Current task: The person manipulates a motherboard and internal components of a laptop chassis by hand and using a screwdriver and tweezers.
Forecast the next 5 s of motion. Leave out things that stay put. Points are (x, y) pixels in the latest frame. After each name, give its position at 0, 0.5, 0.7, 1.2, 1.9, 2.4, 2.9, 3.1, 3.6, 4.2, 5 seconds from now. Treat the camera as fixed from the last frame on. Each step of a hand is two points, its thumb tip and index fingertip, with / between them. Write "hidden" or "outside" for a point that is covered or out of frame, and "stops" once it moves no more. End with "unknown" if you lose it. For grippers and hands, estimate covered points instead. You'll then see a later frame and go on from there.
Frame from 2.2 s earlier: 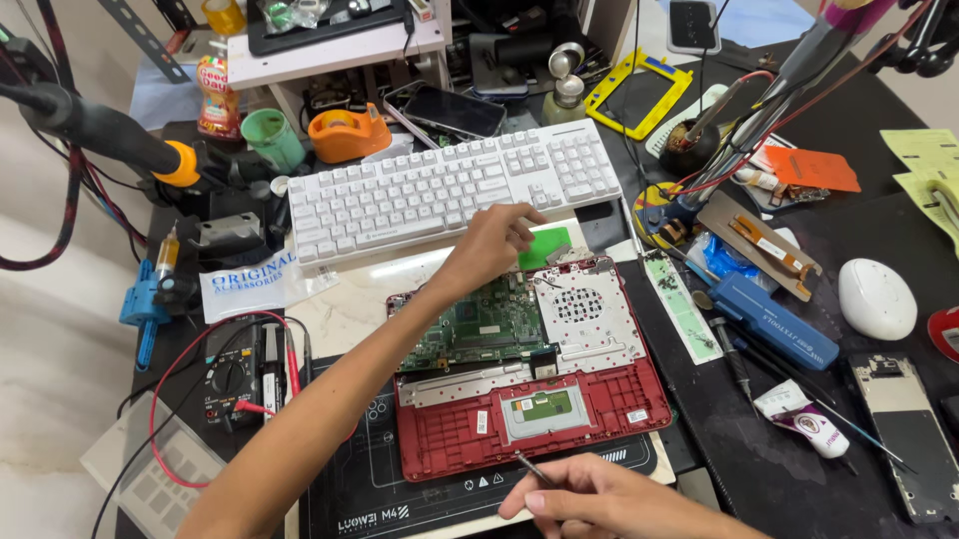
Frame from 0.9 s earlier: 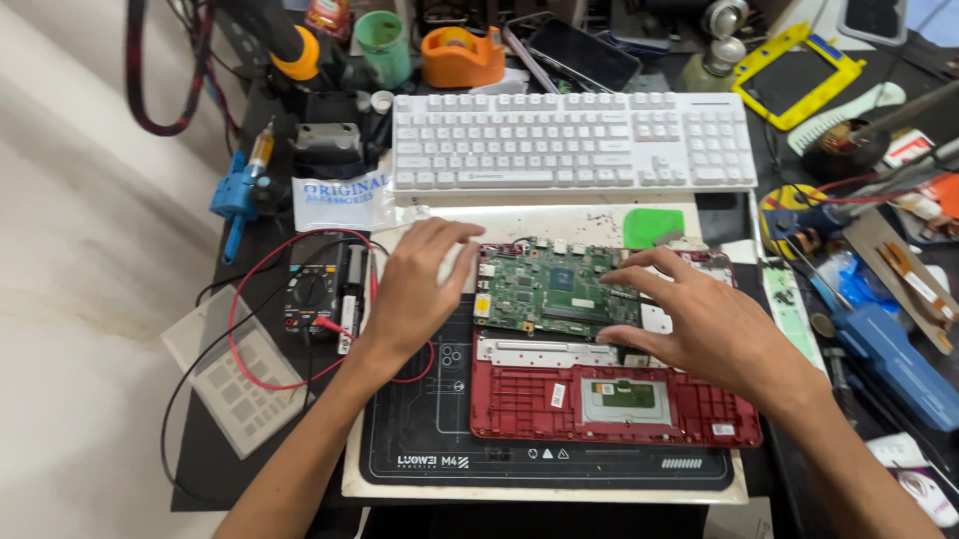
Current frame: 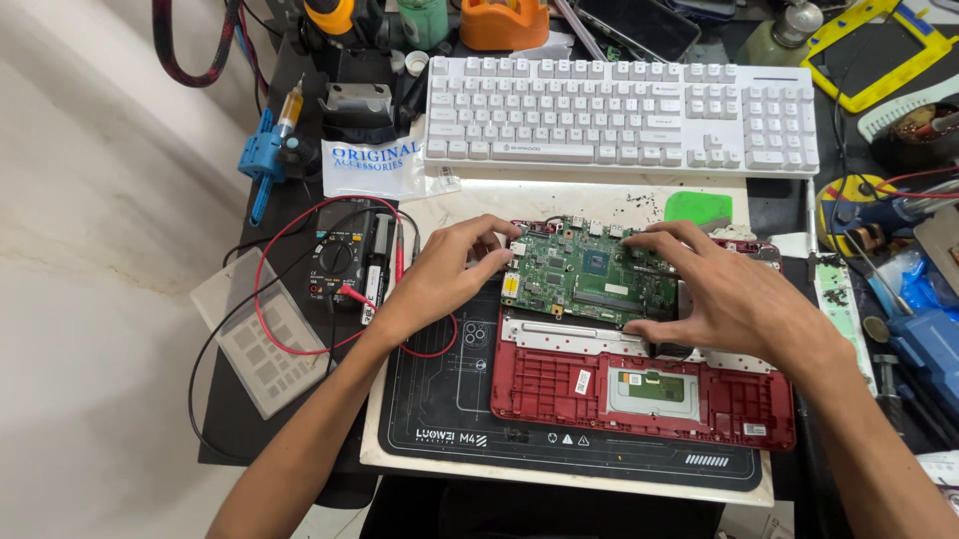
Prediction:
metal tweezers: (653, 269) (658, 274) (667, 274) (672, 270) (671, 270) (686, 264) (688, 271) (692, 268) (692, 266) (691, 269) (718, 250)
left hand: (507, 254)/(514, 237) (514, 252)/(521, 231) (514, 259)/(520, 243) (520, 274)/(525, 247) (522, 336)/(537, 254) (522, 335)/(535, 256) (566, 220)/(579, 215) (561, 212)/(577, 216) (551, 224)/(550, 205) (517, 251)/(529, 226) (527, 325)/(537, 254)
right hand: (627, 337)/(634, 240) (630, 332)/(636, 238) (636, 336)/(646, 239) (645, 331)/(647, 240) (641, 334)/(650, 243) (656, 297)/(659, 239) (656, 300)/(659, 242) (661, 299)/(666, 244) (660, 298)/(666, 242) (659, 298)/(657, 237) (708, 270)/(703, 237)

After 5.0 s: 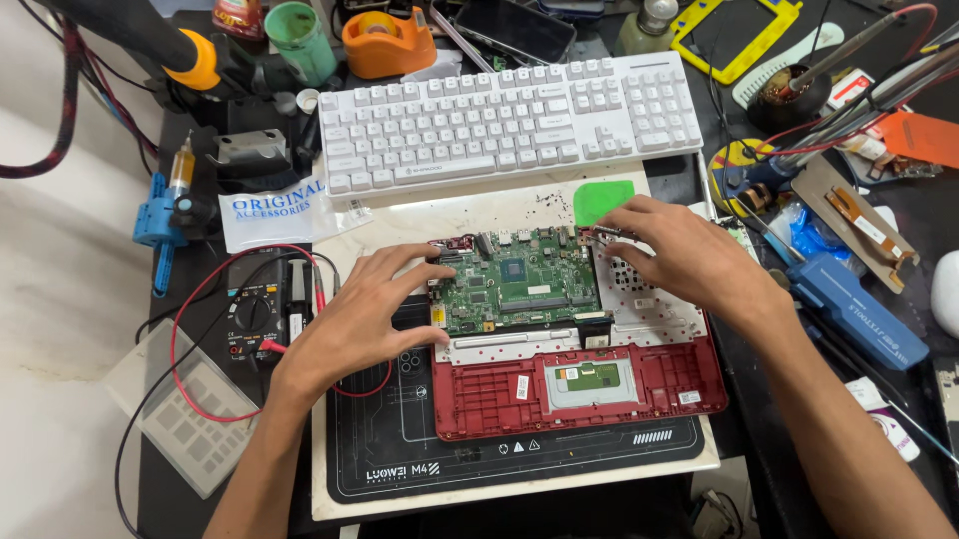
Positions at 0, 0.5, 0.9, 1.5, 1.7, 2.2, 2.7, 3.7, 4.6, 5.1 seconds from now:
metal tweezers: (617, 234) (614, 231) (611, 230) (600, 241) (601, 242) (611, 242) (610, 216) (614, 225) (619, 220) (619, 220)
black and blue precision screwdriver: (878, 383) (878, 383) (878, 383) (878, 383) (878, 383) (878, 383) (878, 383) (878, 383) (896, 378) (911, 357)
left hand: (451, 344)/(448, 271) (493, 318)/(483, 258) (579, 306)/(578, 252) (581, 307)/(583, 252) (579, 306)/(581, 252) (579, 307)/(579, 254) (578, 309)/(582, 257) (580, 308)/(584, 258) (729, 323)/(722, 304) (748, 276)/(762, 266)
right hand: (612, 254)/(603, 224) (613, 254)/(619, 236) (602, 240)/(607, 223) (593, 256)/(598, 237) (597, 260)/(602, 239) (616, 262)/(606, 231) (627, 234)/(607, 206) (648, 217)/(630, 202) (855, 347)/(855, 341) (885, 363)/(897, 335)

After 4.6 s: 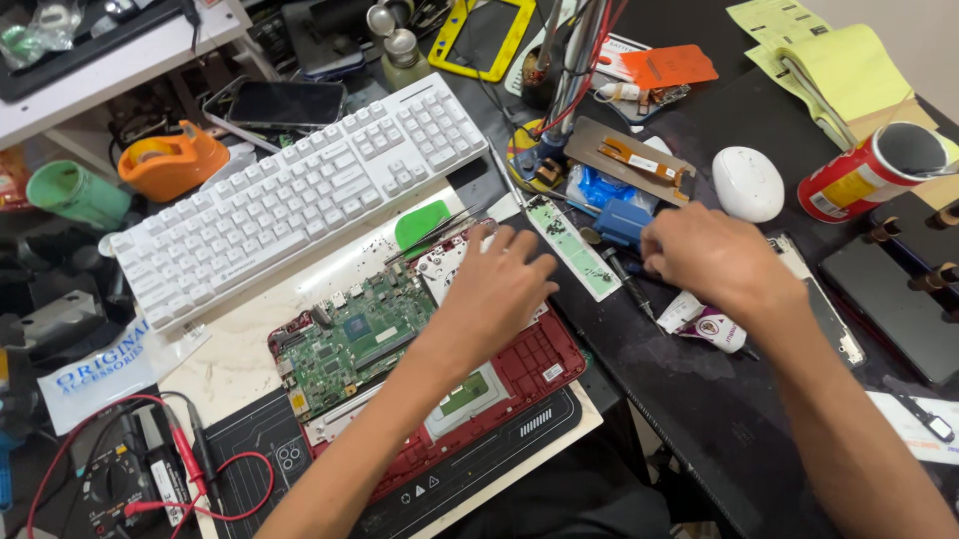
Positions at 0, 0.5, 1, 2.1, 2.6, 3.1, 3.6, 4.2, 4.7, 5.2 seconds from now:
black and blue precision screwdriver: (682, 284) (685, 262) (722, 173) (556, 253) (559, 253) (555, 263) (346, 280) (38, 364) (23, 372) (17, 376)
left hand: (548, 291)/(538, 276) (560, 241)/(568, 227) (553, 256)/(562, 229) (415, 298)/(429, 315) (417, 300)/(431, 318) (423, 319)/(441, 321) (222, 346)/(206, 323) (275, 390)/(237, 339) (279, 389)/(244, 332) (288, 386)/(249, 333)
right hand: (656, 268)/(659, 262) (683, 271)/(684, 245) (702, 182)/(712, 150) (592, 242)/(602, 211) (595, 249)/(606, 218) (592, 254)/(600, 224) (409, 265)/(415, 201) (181, 315)/(134, 270) (166, 344)/(129, 297) (144, 340)/(115, 301)

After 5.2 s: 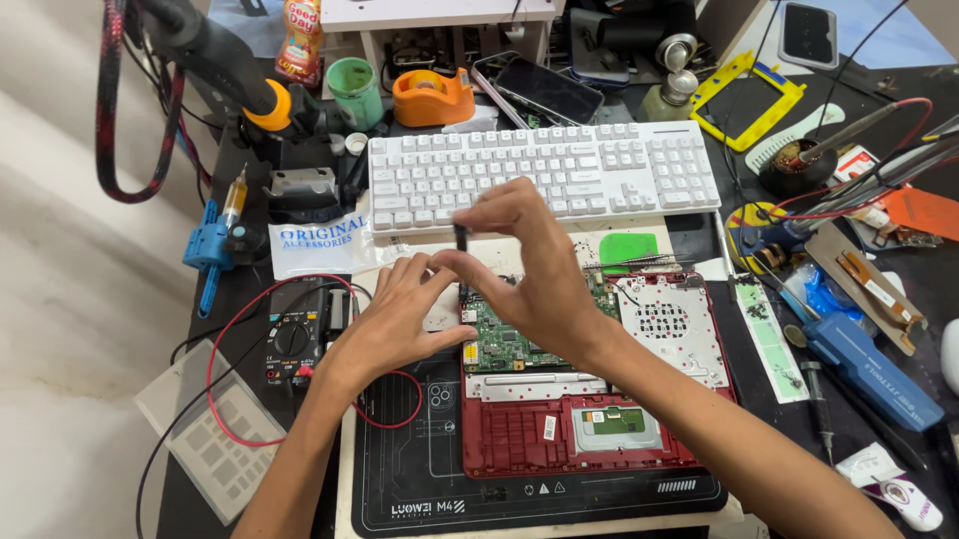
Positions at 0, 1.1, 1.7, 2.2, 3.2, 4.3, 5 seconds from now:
black and blue precision screwdriver: (462, 252) (462, 247) (741, 220) outside (945, 502) stops
left hand: (473, 339)/(458, 278) (478, 339)/(463, 275) (489, 338)/(473, 273) (585, 389)/(581, 329) (610, 393)/(619, 352) (602, 387)/(608, 363) (590, 363)/(594, 346)
right hand: (453, 254)/(464, 213) (453, 255)/(464, 223) (737, 232)/(797, 180) outside (713, 384)/(712, 363) (630, 400)/(628, 366) (628, 412)/(626, 383)

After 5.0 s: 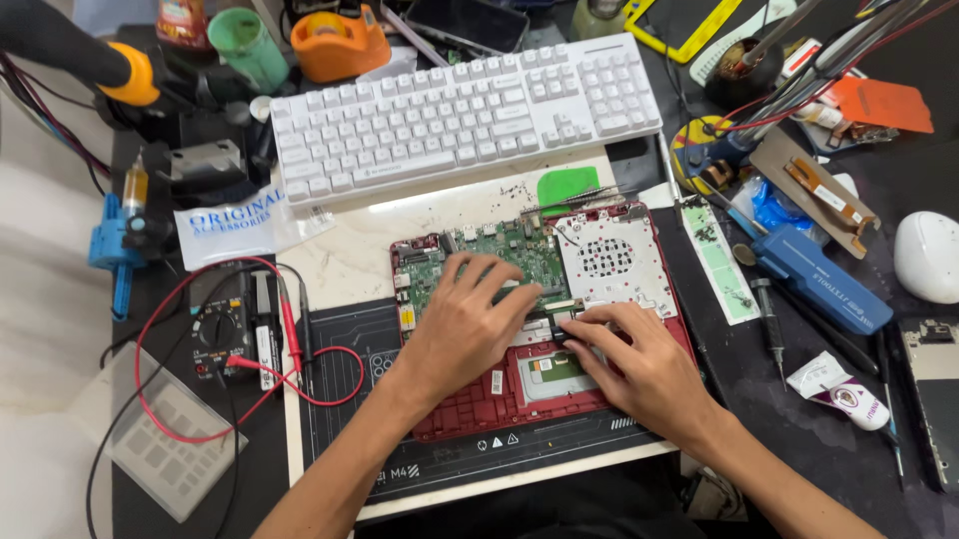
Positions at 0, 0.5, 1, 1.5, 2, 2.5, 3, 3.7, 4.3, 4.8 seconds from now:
left hand: (529, 310)/(532, 292) (524, 320)/(536, 299) (518, 326)/(544, 306) (525, 328)/(546, 309) (525, 330)/(534, 320) (526, 329)/(537, 314) (525, 329)/(536, 314) (525, 334)/(547, 317) (527, 333)/(542, 322) (526, 334)/(541, 323)

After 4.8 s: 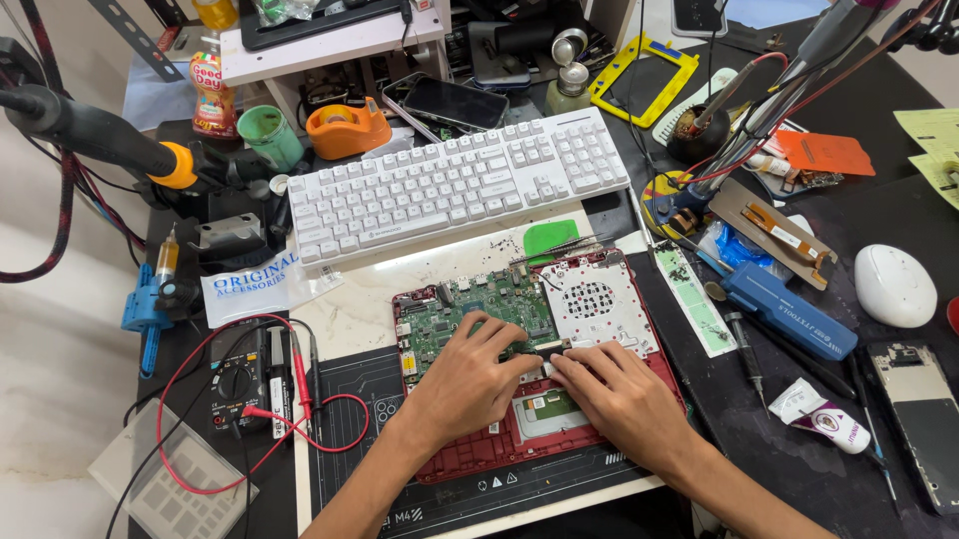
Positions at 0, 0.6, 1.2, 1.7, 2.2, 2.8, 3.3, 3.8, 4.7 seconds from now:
left hand: (519, 374)/(533, 363) (520, 373)/(534, 362) (519, 371)/(541, 339) (524, 360)/(536, 329) (462, 307)/(435, 285) (437, 301)/(443, 274) (429, 293)/(425, 288) (410, 282)/(410, 270) (402, 294)/(424, 275)
right hand: (565, 390)/(560, 359) (571, 393)/(559, 359) (569, 388)/(558, 358) (585, 354)/(569, 328) (545, 331)/(552, 327) (538, 322)/(544, 319) (583, 301)/(590, 297) (594, 293)/(595, 289) (589, 290)/(589, 285)

